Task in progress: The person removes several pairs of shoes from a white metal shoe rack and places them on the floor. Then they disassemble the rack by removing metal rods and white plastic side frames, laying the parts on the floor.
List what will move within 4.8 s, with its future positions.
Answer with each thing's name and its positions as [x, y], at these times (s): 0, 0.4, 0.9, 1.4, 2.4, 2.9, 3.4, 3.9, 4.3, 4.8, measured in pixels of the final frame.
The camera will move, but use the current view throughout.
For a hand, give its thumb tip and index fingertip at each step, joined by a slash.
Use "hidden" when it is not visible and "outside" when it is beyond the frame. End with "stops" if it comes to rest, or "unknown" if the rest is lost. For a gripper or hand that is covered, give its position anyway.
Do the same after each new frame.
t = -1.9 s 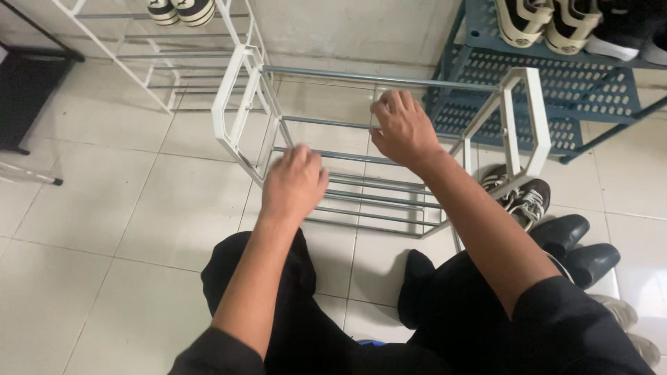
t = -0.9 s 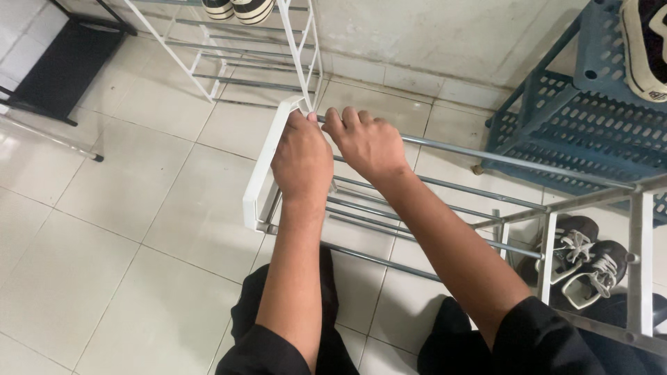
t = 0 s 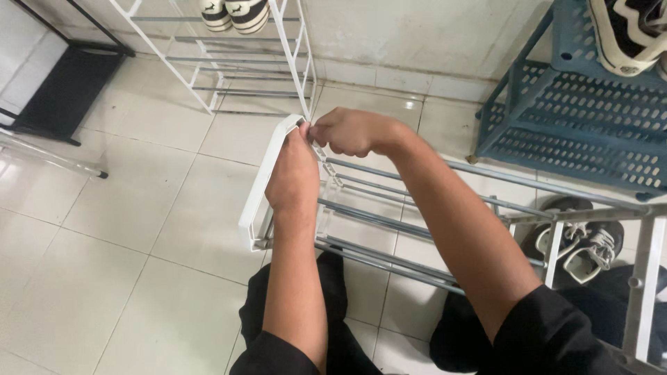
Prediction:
white shoe rack with gray rods: [427, 224] [417, 232] [420, 232] [421, 236] [419, 235] [419, 225] [422, 223] [439, 214] [438, 212] [426, 211]
gray metal rod: [469, 169] [453, 177] [467, 178] [461, 177] [466, 184] [466, 178] [461, 159] [458, 146] [462, 146] [438, 141]
gray metal rod: [401, 265] [390, 273] [397, 278] [387, 278] [389, 280] [389, 273] [404, 275] [428, 273] [437, 272] [425, 269]
left hand: [305, 126]/[301, 130] [300, 129]/[299, 139] [305, 127]/[298, 130] [306, 126]/[299, 132] [300, 123]/[302, 126] [316, 131]/[297, 122] [332, 151]/[300, 114] [340, 151]/[306, 114] [490, 201]/[521, 179] [595, 174]/[583, 169]
right hand: [317, 137]/[321, 149] [314, 142]/[322, 140] [308, 128]/[326, 149] [315, 137]/[328, 138] [309, 140]/[332, 149] [346, 160]/[361, 142] [579, 229]/[595, 218] [574, 208]/[601, 202] [587, 208]/[633, 194] [597, 207]/[640, 164]

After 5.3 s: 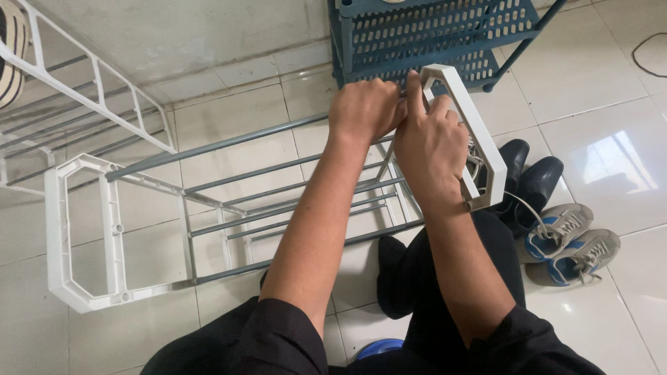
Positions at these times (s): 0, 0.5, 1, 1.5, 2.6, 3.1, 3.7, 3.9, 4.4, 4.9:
white shoe rack with gray rods: [292, 198] [295, 197] [289, 199] [288, 206] [288, 205] [288, 204] [288, 200] [290, 194] [288, 196] [254, 183]
gray metal rod: [261, 132] [267, 131] [264, 136] [258, 141] [258, 142] [259, 145] [268, 155] [273, 156] [260, 189] [281, 231]
gray metal rod: [313, 253] [307, 251] [309, 253] [314, 253] [313, 252] [311, 250] [308, 245] [306, 245] [286, 249] [272, 223]
left hand: [406, 95]/[383, 110] [401, 93]/[399, 74] [401, 93]/[396, 83] [397, 92]/[390, 101] [403, 89]/[384, 106] [409, 98]/[387, 104] [388, 137]/[369, 132] [329, 154]/[315, 146] [267, 193]/[272, 183] [269, 240]/[261, 225]
right hand: [409, 116]/[419, 73] [405, 118]/[421, 71] [405, 118]/[419, 73] [407, 115]/[417, 74] [403, 105]/[416, 72] [408, 107]/[419, 70] [390, 132]/[393, 124] [378, 128]/[388, 132] [348, 191]/[364, 190] [372, 253]/[382, 248]

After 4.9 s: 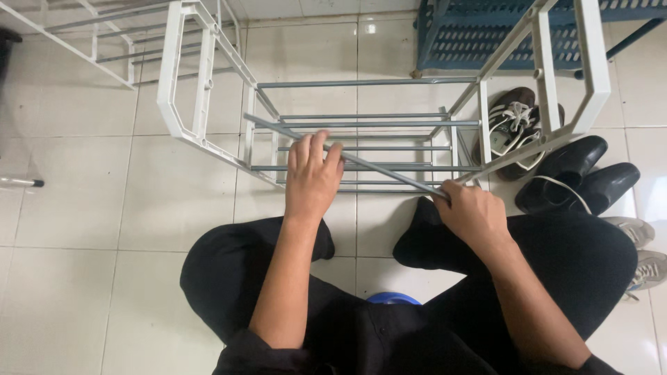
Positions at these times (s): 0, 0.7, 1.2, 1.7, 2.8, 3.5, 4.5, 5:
gray metal rod: [352, 158] [355, 153] [361, 153] [485, 175] [471, 201] [467, 195] hidden hidden
gray metal rod: [365, 168] [365, 168] [365, 168] [365, 168] [365, 168] [365, 168] [365, 168] [316, 141]
left hand: [341, 163]/[339, 146] [323, 151]/[324, 145] [349, 145]/[340, 143] [431, 182]/[422, 174] [440, 197]/[438, 186] [433, 199]/[432, 191] [290, 190]/[278, 187] [237, 169]/[211, 166]
right hand: [435, 197]/[445, 195] [433, 150]/[456, 135] [439, 153]/[451, 152] [458, 183]/[471, 180] [463, 197]/[469, 195] [467, 195]/[466, 188] [387, 156]/[391, 141] [280, 149]/[276, 130]

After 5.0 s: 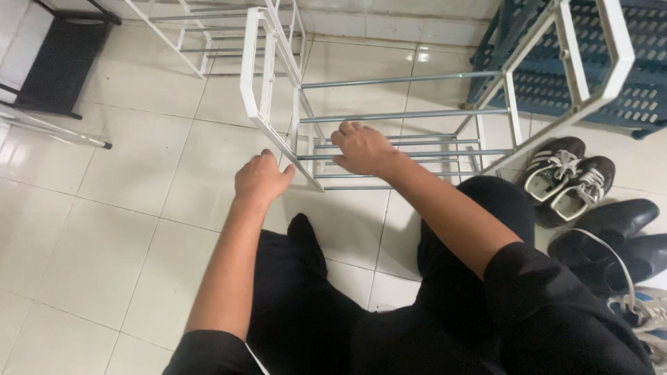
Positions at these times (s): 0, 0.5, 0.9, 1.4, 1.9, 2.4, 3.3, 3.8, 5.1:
white shoe rack with gray rods: [404, 115] [409, 108] [404, 97] [406, 106] [397, 104] [395, 111] [397, 116] [399, 123] [396, 127]
gray metal rod: [404, 154] [413, 143] [415, 125] [409, 143] [405, 130] [403, 141] [399, 152] [394, 162] [394, 163]
left hand: [294, 169]/[270, 163] [305, 143]/[300, 136] [311, 127]/[308, 127] [301, 125]/[300, 121] [296, 120]/[303, 122] [294, 118]/[305, 121] [300, 123]/[288, 120] [297, 128]/[292, 119] [294, 126]/[297, 122]
right hand: [337, 158]/[337, 140] [325, 156]/[332, 145] [325, 141]/[321, 133] [309, 139]/[319, 140] [308, 141]/[307, 127] [311, 140]/[317, 137] [314, 150]/[312, 138] [310, 148]/[312, 143] [308, 146]/[313, 145]

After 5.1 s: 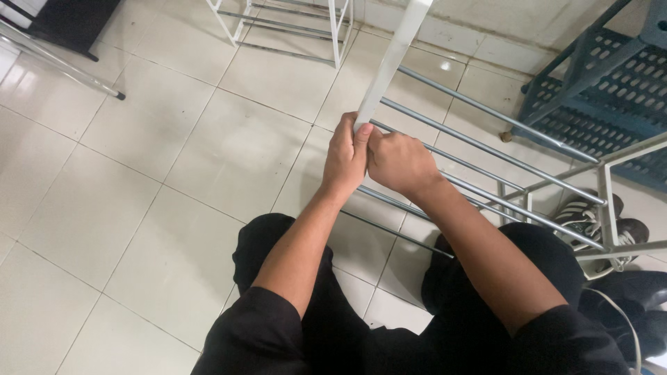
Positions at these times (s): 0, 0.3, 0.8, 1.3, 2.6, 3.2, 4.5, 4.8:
left hand: [368, 123]/[364, 117] [369, 126]/[369, 122] [362, 137]/[350, 125] [367, 151]/[357, 138] [366, 151]/[353, 141] [362, 148]/[347, 141] stops
right hand: [372, 146]/[374, 146] [366, 143]/[362, 149] [370, 161]/[380, 150] [371, 155]/[380, 168] [363, 160]/[374, 165] [365, 160]/[375, 158] [360, 161]/[377, 165] [359, 164]/[376, 164]

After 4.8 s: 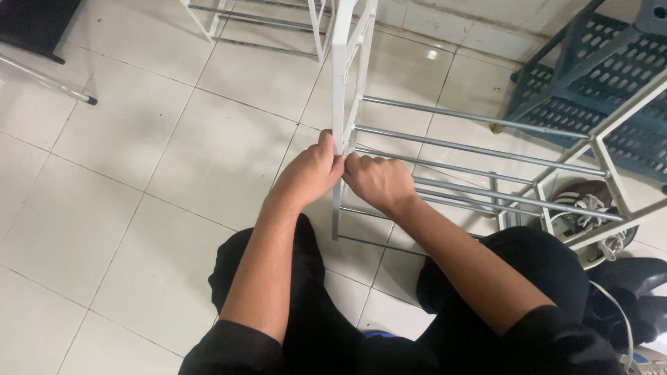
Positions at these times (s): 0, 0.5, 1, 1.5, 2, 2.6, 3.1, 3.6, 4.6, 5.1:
white shoe rack with gray rods: [474, 153] [425, 135] [405, 129] [407, 137] [403, 134] [387, 128] [378, 134] [364, 134] [370, 127] [361, 129]
gray metal rod: [477, 192] [406, 180] [404, 170] [405, 183] [399, 177] [383, 174] [370, 182] [353, 182] [361, 171] [349, 179]
left hand: [342, 157]/[328, 142] [295, 133]/[283, 113] [279, 157]/[256, 141] [363, 203]/[360, 186] [395, 183]/[399, 177] [462, 183]/[475, 165] [491, 184]/[477, 177] [478, 198]/[458, 196] [467, 182]/[465, 177] [458, 188]/[453, 184]
right hand: [342, 170]/[360, 169] [386, 182]/[399, 173] [383, 177]/[395, 170] [397, 193]/[410, 182] [467, 186]/[477, 177] [511, 187]/[531, 167] [502, 189]/[505, 168] [485, 195]/[481, 181] [488, 186]/[488, 171] [479, 186]/[480, 170]

